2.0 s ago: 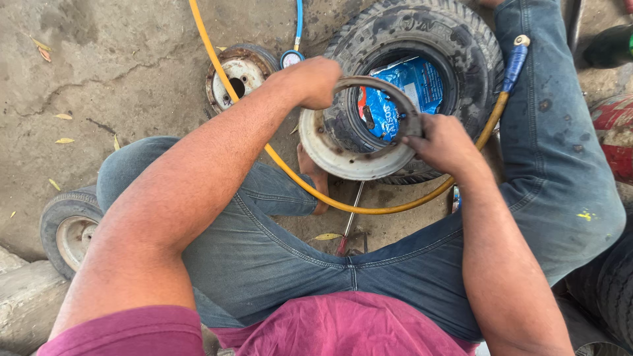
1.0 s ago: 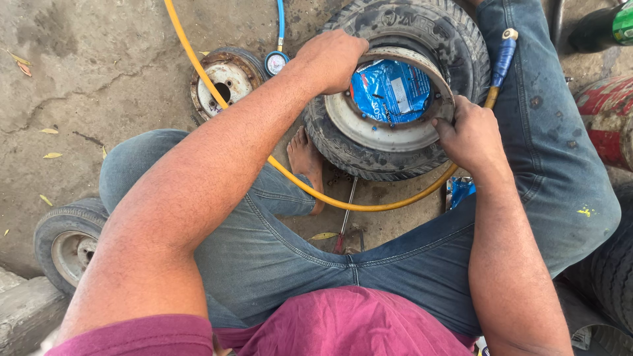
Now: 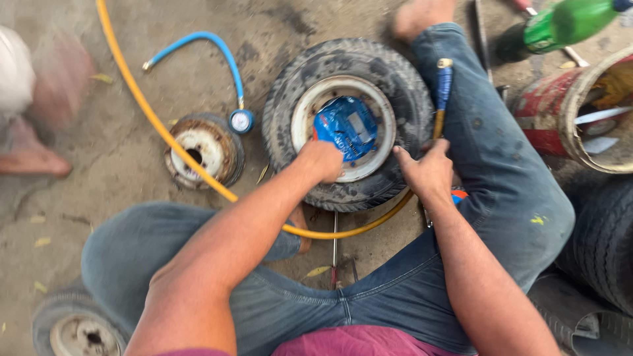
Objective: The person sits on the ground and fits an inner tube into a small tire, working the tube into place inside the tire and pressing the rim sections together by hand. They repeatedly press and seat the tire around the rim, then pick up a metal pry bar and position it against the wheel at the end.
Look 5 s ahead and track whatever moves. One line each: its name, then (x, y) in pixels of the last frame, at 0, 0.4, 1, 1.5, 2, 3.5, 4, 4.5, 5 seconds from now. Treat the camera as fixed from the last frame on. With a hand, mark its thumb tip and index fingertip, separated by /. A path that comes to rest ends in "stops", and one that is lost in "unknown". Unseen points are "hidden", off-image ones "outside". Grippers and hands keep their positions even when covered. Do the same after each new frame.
white rim ring half: (343, 129) (339, 103) stops
small dusty black tire: (348, 125) (341, 101) (337, 100) (336, 110) stops
metal-handled sledgehammer: hidden hidden hidden hidden (607, 255) (307, 124) (331, 218) (524, 195) (391, 148)
left hand: (338, 172)/(328, 167) (312, 144)/(315, 137) (342, 172)/(356, 142) (342, 184)/(354, 139) (245, 129)/(249, 81) (228, 31)/outside (229, 16)/(208, 11) (230, 30)/(206, 12) (231, 32)/(207, 27)
right hand: (398, 151)/(430, 149) (386, 115)/(405, 110) (484, 193)/(478, 200) (457, 208)/(456, 218) (533, 238)/(525, 251) (315, 140)/(330, 148) (321, 185)/(330, 177) (433, 125)/(434, 143) (367, 159)/(377, 161)

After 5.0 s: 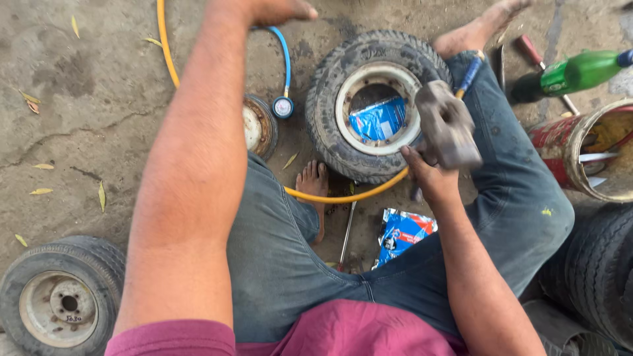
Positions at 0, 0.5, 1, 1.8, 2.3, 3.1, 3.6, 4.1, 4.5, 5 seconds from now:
white rim ring half: (379, 109) (379, 109) (379, 109) (422, 58) hidden hidden hidden (430, 76) (430, 74) hidden
small dusty black tire: (379, 107) (379, 107) (381, 104) (451, 74) (447, 78) (451, 76) (454, 65) (467, 67) (469, 70) (464, 74)
rusty rim half with hub: (259, 129) (259, 129) (259, 129) (242, 126) (243, 126) (290, 105) (356, 81) (352, 83) (359, 84) (359, 84)
metal-handled sledgehammer: (443, 133) (403, 216) (411, 200) stops
blue inner tube packet: (378, 119) (378, 119) (378, 119) (378, 119) (378, 119) (378, 119) (370, 161) (366, 159) (368, 162) (363, 155)
left hand: (314, 19)/(289, 12) (320, 17)/(295, 12) (292, 45)/(281, 23) (245, 149)/(239, 141) (239, 145)/(229, 132) (299, 123)/(292, 114) (367, 176)/(376, 167) (338, 103)/(314, 91) (367, 143)/(370, 135) (414, 183)/(397, 190)
right hand: (406, 151)/(413, 156) (391, 219)/(388, 216) (344, 179)/(360, 133) (488, 66)/(481, 43) (465, 74)/(464, 50) (470, 72)/(466, 49) (479, 67)/(471, 49) (507, 64)/(488, 57) (509, 61)/(487, 54) (501, 58)/(483, 50)

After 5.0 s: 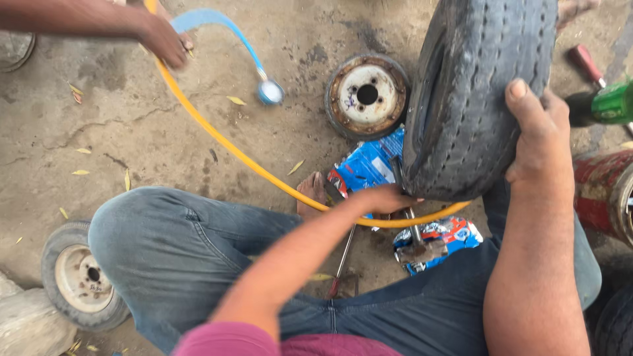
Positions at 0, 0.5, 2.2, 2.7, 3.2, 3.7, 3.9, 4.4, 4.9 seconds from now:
white rim ring half: hidden hidden hidden hidden hidden (351, 152) (352, 153) (366, 112) (377, 100)
small dusty black tire: (479, 97) (474, 101) hidden hidden hidden (362, 127) (366, 126) (372, 91) (381, 94)
yellow air hose: (272, 179) (196, 197) hidden hidden hidden hidden hidden hidden hidden
blue inner tube packet: (370, 170) (377, 188) stops
left hand: (422, 207)/(405, 210) (179, 185)/(186, 178) (373, 154)/(378, 139) unknown

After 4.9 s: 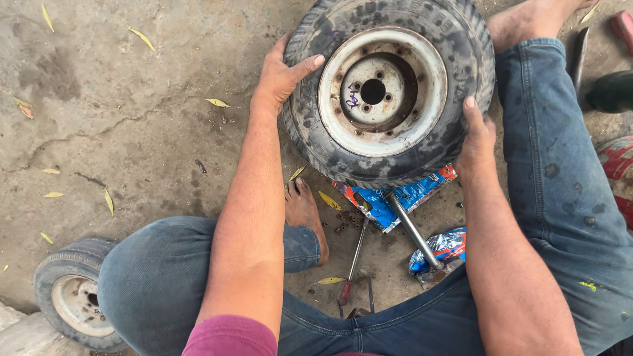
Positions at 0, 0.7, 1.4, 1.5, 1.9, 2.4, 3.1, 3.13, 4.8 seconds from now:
left hand: (321, 61)/(296, 31) (314, 87)/(287, 75) (313, 99)/(285, 93) (313, 98)/(285, 93) (315, 93)/(276, 86) (334, 59)/(305, 24) stops
right hand: (471, 99)/(465, 95) (470, 48)/(472, 42) (461, 40)/(469, 24) (461, 38)/(468, 24) (458, 38)/(473, 13) (425, 49)/(490, 7) (437, 14)/outside (436, 8)/outside unknown

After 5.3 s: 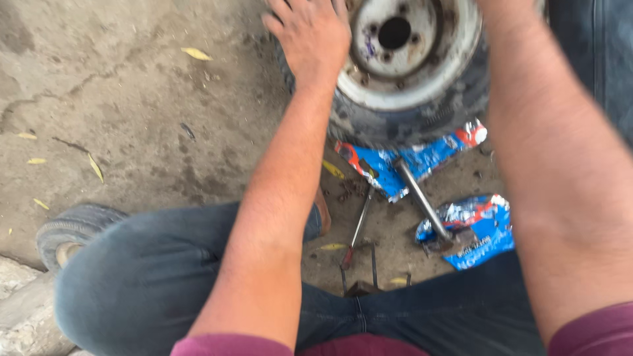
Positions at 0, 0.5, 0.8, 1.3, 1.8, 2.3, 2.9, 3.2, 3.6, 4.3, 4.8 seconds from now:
white rim ring half: (404, 40) (394, 93) stops
small dusty black tire: (405, 51) (396, 116) stops
handful of nuts and bolts: (346, 191) (346, 191) (346, 191) (346, 191) (359, 182) (349, 184) (352, 183) (353, 186) (353, 186) (356, 185) (338, 177)
left hand: outside (303, 94)/(274, 83) (322, 171)/(318, 164) (333, 174)/(334, 170) (348, 183)/(345, 176) (342, 176)/(344, 170) (345, 176)/(345, 172) (348, 176)/(345, 170) (341, 171)/(338, 163) (348, 177)/(348, 176) (337, 158)/(338, 159)

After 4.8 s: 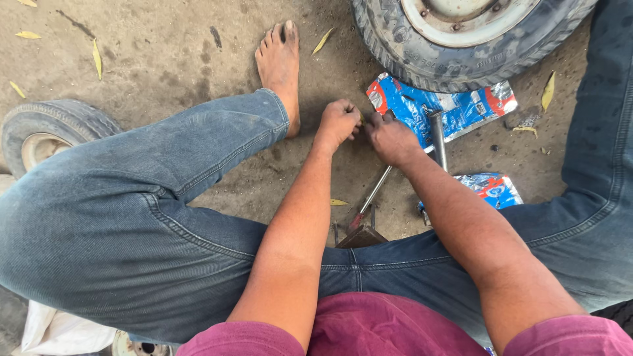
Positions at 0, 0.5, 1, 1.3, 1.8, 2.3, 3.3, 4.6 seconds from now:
handful of nuts and bolts: (360, 124) (351, 115) (345, 106) (349, 110) (348, 116) (349, 122) (355, 122) (338, 105)
left hand: (358, 112)/(359, 113) (354, 87)/(360, 100) (348, 82)/(361, 93) (356, 86)/(361, 100) (357, 120)/(358, 114) (349, 125)/(351, 119) (351, 126)/(357, 116) (353, 112)/(344, 107)
right hand: (375, 136)/(373, 129) (363, 120)/(372, 106) (372, 144)/(372, 132) (381, 130)/(384, 121) (388, 139)/(384, 131) (377, 136)/(382, 123) (369, 140)/(373, 124) (375, 128)/(373, 121)

